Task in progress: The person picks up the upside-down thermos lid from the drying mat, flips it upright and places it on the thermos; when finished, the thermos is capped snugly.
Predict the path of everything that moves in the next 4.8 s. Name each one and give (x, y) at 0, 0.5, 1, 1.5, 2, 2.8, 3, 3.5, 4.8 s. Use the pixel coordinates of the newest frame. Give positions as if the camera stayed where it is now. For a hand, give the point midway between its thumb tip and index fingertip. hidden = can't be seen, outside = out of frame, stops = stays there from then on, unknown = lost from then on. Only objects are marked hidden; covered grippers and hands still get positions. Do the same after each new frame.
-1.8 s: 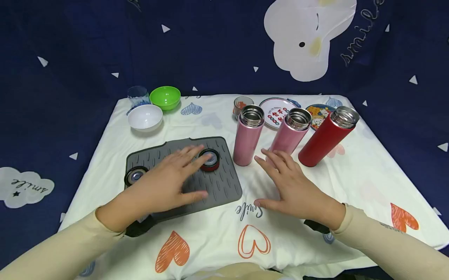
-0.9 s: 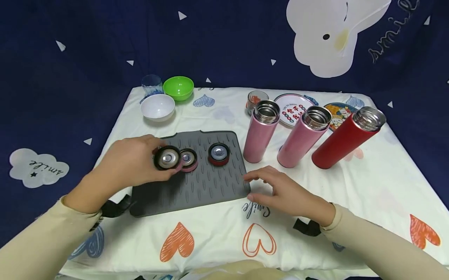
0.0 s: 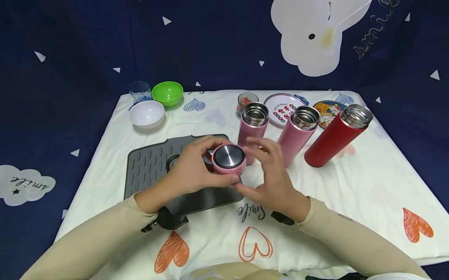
pink thermos lid: (229, 159) (256, 103) (257, 109) stops
left hand: (230, 161) (255, 105) (255, 109) (253, 107) (250, 104) (251, 107) (251, 106) (254, 108) (256, 110)
right hand: (233, 165) (244, 131) (242, 132) stops

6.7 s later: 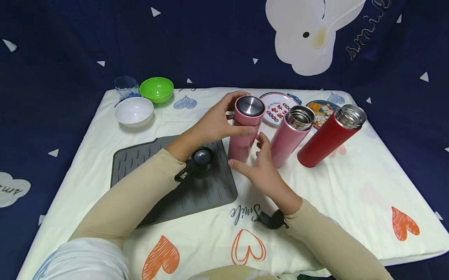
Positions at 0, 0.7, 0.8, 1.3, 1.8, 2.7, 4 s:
pink thermos lid: hidden (169, 164) (169, 164) (221, 182) (239, 173) (231, 160) (287, 156)
pink thermos: (290, 138) (290, 138) (290, 138) (290, 138) (290, 138) (288, 139) (271, 178)
left hand: (246, 110) (164, 168) (163, 167) (215, 186) (239, 176) (233, 166) (288, 159)
right hand: (242, 145) (243, 188) (241, 188) (222, 180) (235, 173) (270, 148) (255, 189)

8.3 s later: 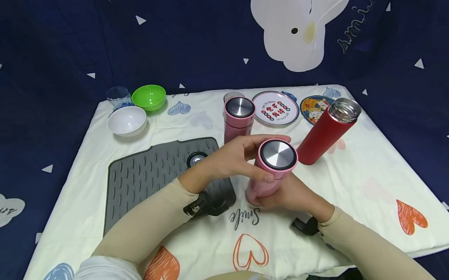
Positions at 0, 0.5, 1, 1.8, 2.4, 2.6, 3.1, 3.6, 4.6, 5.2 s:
pink thermos lid: (276, 158) (278, 158) (275, 158) (277, 158) (287, 121) (292, 109) stops
red thermos lid: (196, 159) (196, 159) (196, 159) (196, 159) (196, 159) (198, 164) (199, 163) (207, 170) (219, 176) (233, 165)
pink thermos: (265, 180) (266, 179) (261, 178) (262, 177) (273, 146) (277, 136) (276, 136) stops
red thermos: (326, 132) (326, 132) (326, 132) (326, 132) (326, 132) (326, 132) (326, 132) (326, 132) (326, 132) (290, 174)
left hand: (277, 160) (278, 159) (277, 161) (280, 164) (196, 148) (195, 152) (196, 165) (208, 176) (221, 181) (236, 170)
right hand: (252, 189) (252, 189) (251, 192) (252, 191) (262, 155) (264, 146) (264, 145) (257, 181) (337, 132) (273, 180)

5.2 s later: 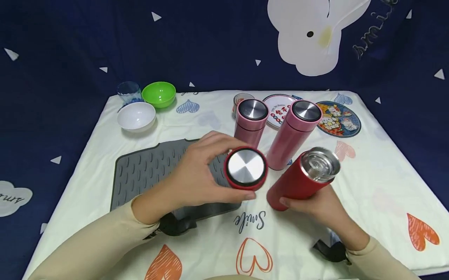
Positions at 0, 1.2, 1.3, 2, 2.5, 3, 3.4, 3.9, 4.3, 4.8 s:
red thermos lid: (246, 169) (295, 174) stops
red thermos: (300, 180) (276, 195) stops
left hand: (247, 174) (291, 174) (290, 174) (293, 174) (293, 174) (300, 177) (295, 175) stops
right hand: (282, 185) (262, 202) stops

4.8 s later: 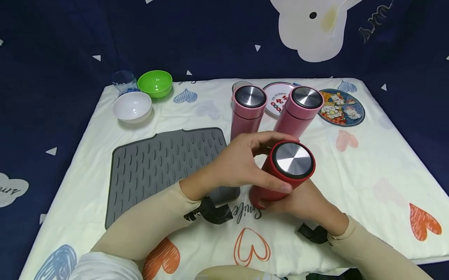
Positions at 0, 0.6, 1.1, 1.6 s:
red thermos lid: (292, 163) (293, 166) (293, 169) (360, 139)
red thermos: (272, 187) (272, 189) (271, 191) (330, 161)
left hand: (289, 165) (290, 168) (298, 174) (238, 205)
right hand: (257, 193) (258, 192) (258, 194) (308, 167)

